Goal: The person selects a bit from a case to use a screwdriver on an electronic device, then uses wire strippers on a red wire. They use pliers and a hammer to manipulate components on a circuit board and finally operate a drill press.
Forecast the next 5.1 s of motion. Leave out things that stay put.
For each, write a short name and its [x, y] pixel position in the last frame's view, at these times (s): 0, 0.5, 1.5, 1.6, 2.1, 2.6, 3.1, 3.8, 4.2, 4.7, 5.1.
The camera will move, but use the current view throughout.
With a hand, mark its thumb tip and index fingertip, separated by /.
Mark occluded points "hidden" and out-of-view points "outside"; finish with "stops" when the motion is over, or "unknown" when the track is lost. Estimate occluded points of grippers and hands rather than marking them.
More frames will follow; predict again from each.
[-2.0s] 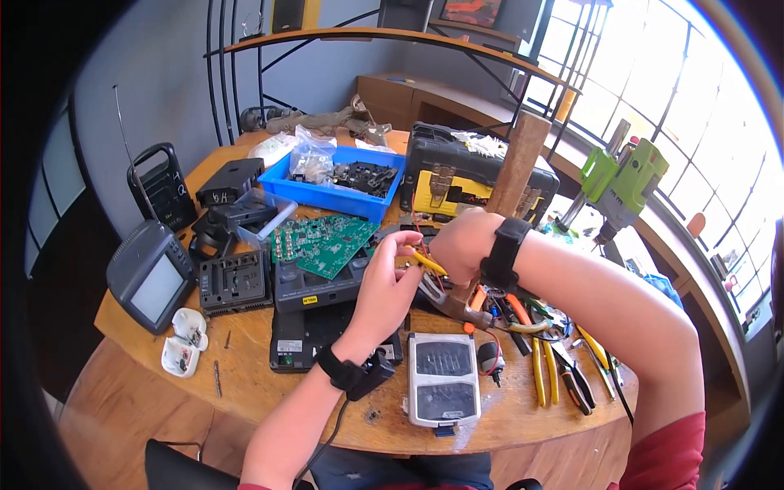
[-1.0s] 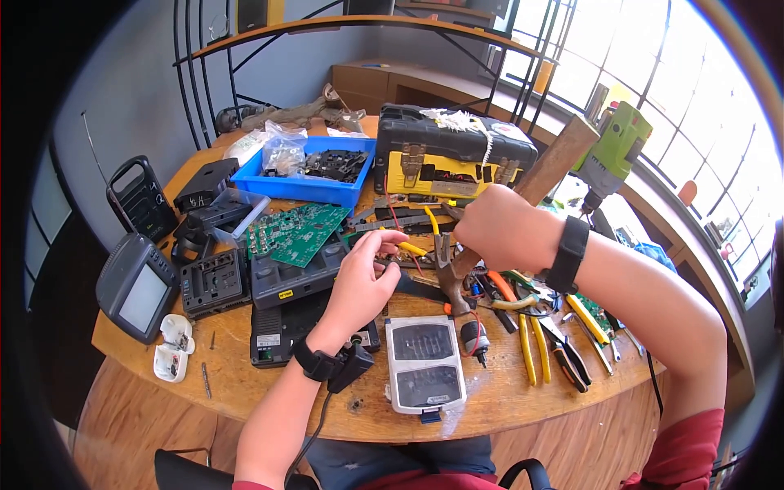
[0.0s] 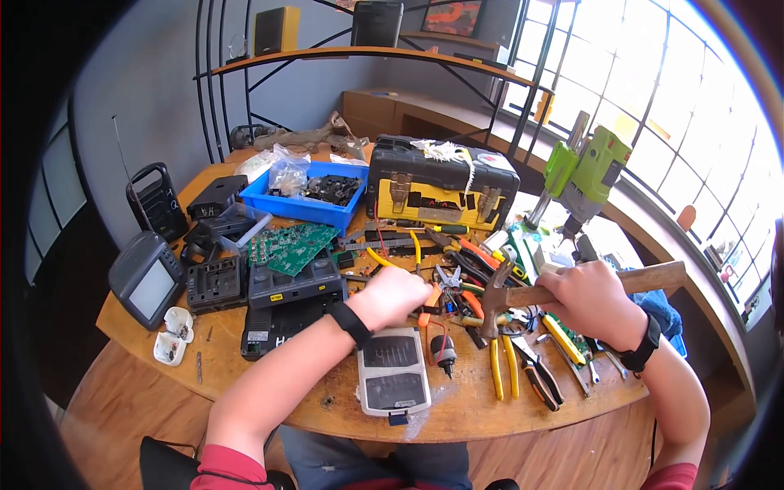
claw hammer with wooden handle: [534, 295] [512, 297] [427, 336] [417, 334] [401, 305] [377, 318] [397, 326] [409, 330] [417, 328] stops
flat black metal strip: [406, 330] [393, 359] [370, 363] [370, 359] [368, 371] [365, 364] [380, 351] [388, 346] [392, 343] [398, 350] [403, 344]
left hand: [405, 305]/[414, 298] [367, 374]/[377, 372] [352, 401]/[380, 382] [351, 405]/[380, 387] [352, 413]/[380, 391] [352, 409]/[362, 396] [329, 402]/[361, 377] [323, 403]/[361, 377] stops
right hand: [548, 307]/[555, 292] [529, 306]/[539, 293] [439, 338]/[440, 322] [431, 335]/[431, 320] [406, 310]/[419, 309] [389, 314]/[418, 313] [408, 322]/[427, 317] [425, 326]/[434, 318] [436, 322]/[439, 316] [427, 324]/[432, 323] [432, 321]/[444, 322]

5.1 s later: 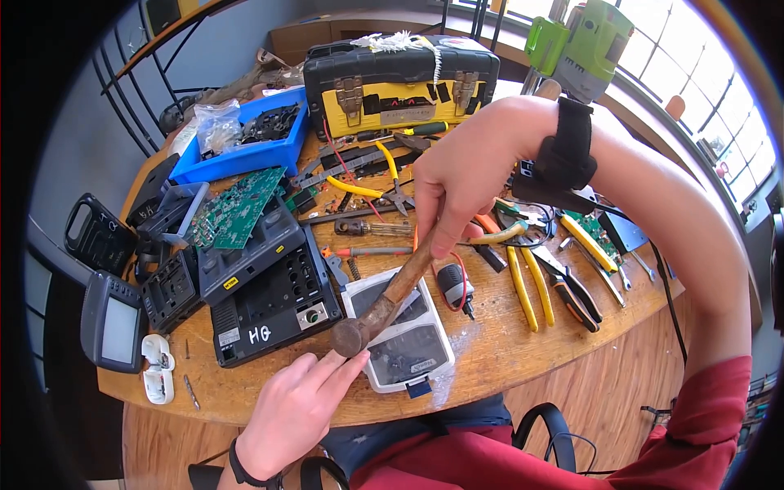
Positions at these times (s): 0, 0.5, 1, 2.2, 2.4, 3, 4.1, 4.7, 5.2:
claw hammer with wooden handle: [413, 271] [412, 271] [416, 263] [435, 278] [423, 267] [433, 272] [434, 269] [421, 282] [429, 268]
flat black metal strip: [402, 306] [401, 307] [371, 330] [378, 308] [377, 334] [403, 319] hidden [420, 318] [402, 318]
left hand: [325, 394]/[363, 350] [327, 394]/[364, 352] [323, 388]/[357, 349] [316, 377]/[348, 347] [329, 394]/[360, 355] [313, 371]/[344, 343] [427, 291]/[435, 202] [381, 296]/[388, 204] [343, 351]/[342, 312]
right hand: [435, 262]/[450, 255] [437, 261]/[444, 253] [441, 256]/[469, 253] [456, 276]/[478, 272] [450, 261]/[459, 263] [453, 267]/[464, 269] [457, 271]/[483, 263] [444, 274]/[490, 255] [455, 257]/[484, 247]

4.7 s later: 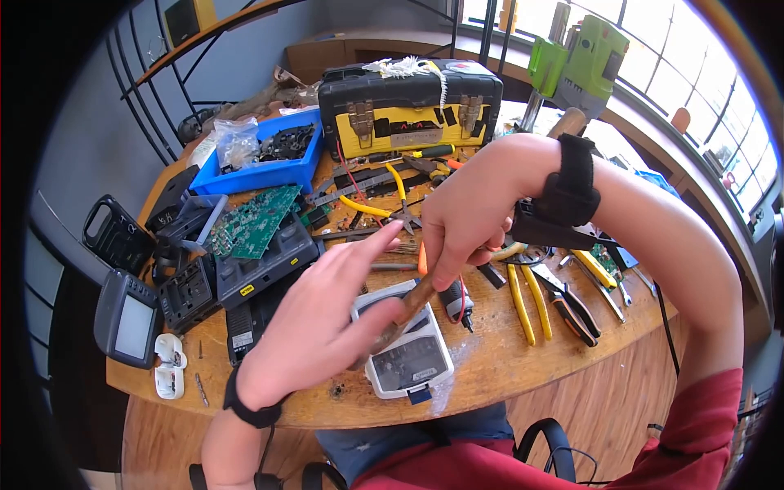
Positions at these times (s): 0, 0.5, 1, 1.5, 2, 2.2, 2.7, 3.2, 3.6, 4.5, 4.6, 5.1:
claw hammer with wooden handle: [420, 294] [428, 281] [423, 278] [426, 284] [428, 300] [425, 300] [435, 304] [434, 314] [436, 314] [423, 317] [422, 316] [430, 316]
flat black metal strip: [416, 325] [404, 328] [404, 325] [406, 318] [381, 331] [382, 333] [381, 333] [391, 341] stops
left hand: [382, 304]/[390, 223] [349, 356]/[349, 320] [357, 356]/[349, 322] [338, 357]/[323, 347] [347, 370]/[325, 355] [357, 372]/[334, 361] [347, 368]/[337, 359] [357, 378]/[340, 369] stops
right hand: [441, 287]/[483, 270] [451, 272]/[480, 263] [442, 271]/[469, 264] [442, 275]/[461, 267] [443, 293]/[462, 281] [441, 291]/[458, 277] [451, 309]/[459, 292] [442, 316]/[471, 299] [447, 315]/[471, 297] [438, 318]/[469, 297] [441, 317]/[470, 293] [445, 318]/[476, 296]

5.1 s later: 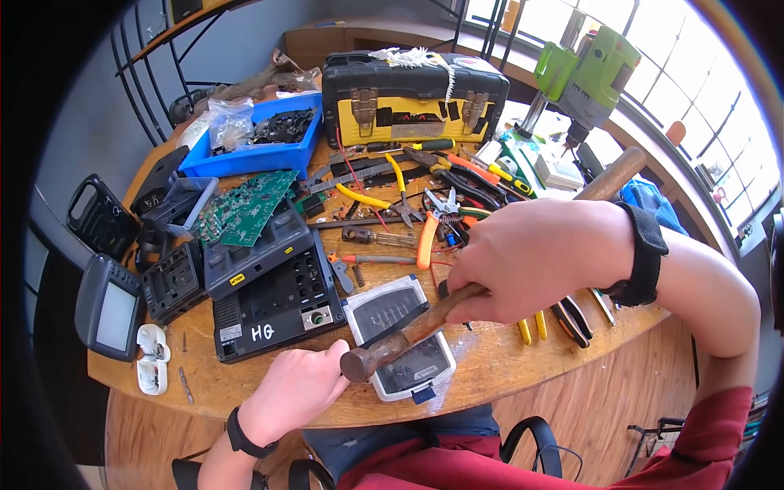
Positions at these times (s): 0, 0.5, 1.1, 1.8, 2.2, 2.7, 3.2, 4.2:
claw hammer with wooden handle: [439, 314] [442, 310] [444, 300] [436, 311] [434, 313] [435, 313] [427, 318] [522, 234]
flat black metal strip: [385, 333] [388, 334] [380, 347] [381, 333] [378, 336] [380, 335] [381, 333] [345, 265]
left hand: [350, 373]/[335, 366] [352, 374]/[338, 364] [355, 375]/[334, 361] [345, 370]/[332, 358] [344, 368]/[330, 356] [340, 369]/[330, 357] [342, 369]/[333, 358] [322, 300]/[293, 298]
right hand: [456, 317]/[483, 295] [465, 314]/[484, 293] [464, 307]/[479, 297] [457, 311]/[480, 287] [456, 314]/[485, 289] [459, 316]/[485, 288] [448, 324]/[482, 296] [531, 250]/[536, 224]

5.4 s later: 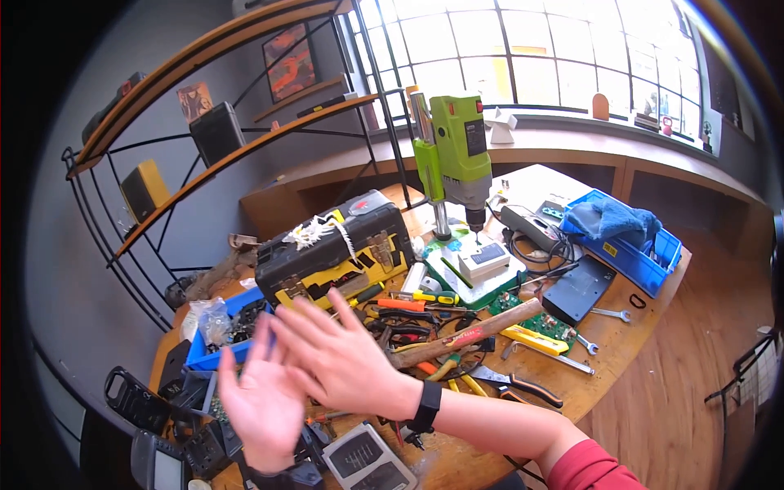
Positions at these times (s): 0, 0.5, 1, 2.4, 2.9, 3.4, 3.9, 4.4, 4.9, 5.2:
left hand: [225, 345]/[260, 311] [257, 339]/[295, 309] [245, 350]/[257, 305] [334, 385]/[358, 384] [334, 388]/[357, 390] [342, 386]/[360, 395] [348, 367]/[354, 346] [345, 378]/[330, 335] [377, 398]/[383, 346] [437, 428]/[448, 397]
right hand: [291, 369]/[280, 317] [285, 387]/[259, 345] [317, 354]/[314, 330] unknown

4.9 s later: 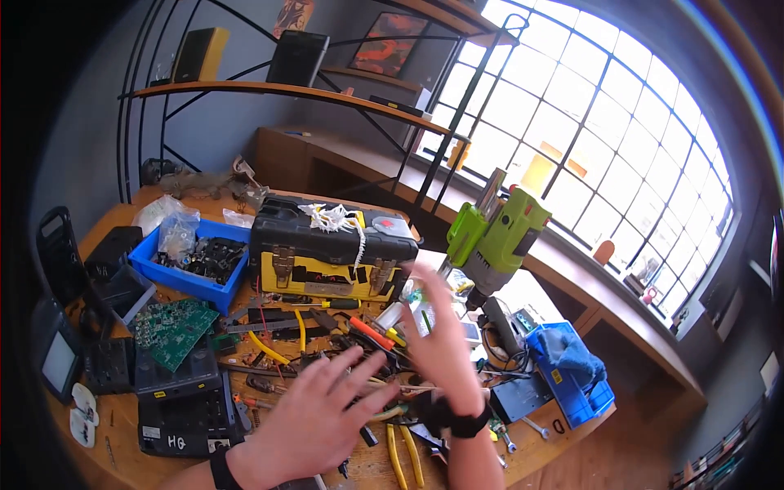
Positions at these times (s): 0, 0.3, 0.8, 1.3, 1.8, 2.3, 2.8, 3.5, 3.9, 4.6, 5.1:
drill press lever with red knob: hidden [513, 191] [513, 191] [513, 191] [513, 191] [535, 233] [541, 255] [530, 272] [529, 270] [519, 300] [529, 289]
left hand: [353, 426]/[391, 385] [370, 463]/[394, 441] [370, 466]/[388, 444] [374, 474]/[393, 452] [409, 450]/[436, 426] [424, 465]/[449, 438] [398, 488]/[425, 463] [447, 460]/[469, 444] [442, 445]/[461, 427] [434, 425]/[442, 405] [438, 427]/[453, 405]
right hand: [400, 311]/[412, 268] [560, 240]/[560, 228] [530, 218]/[515, 211] [528, 214]/[512, 211] [520, 210]/[507, 206] [542, 235]/[527, 236] [557, 246]/[545, 243] [550, 272]/[544, 259] [538, 281]/[539, 278] [515, 294]/[519, 292] [520, 300]/[527, 301]

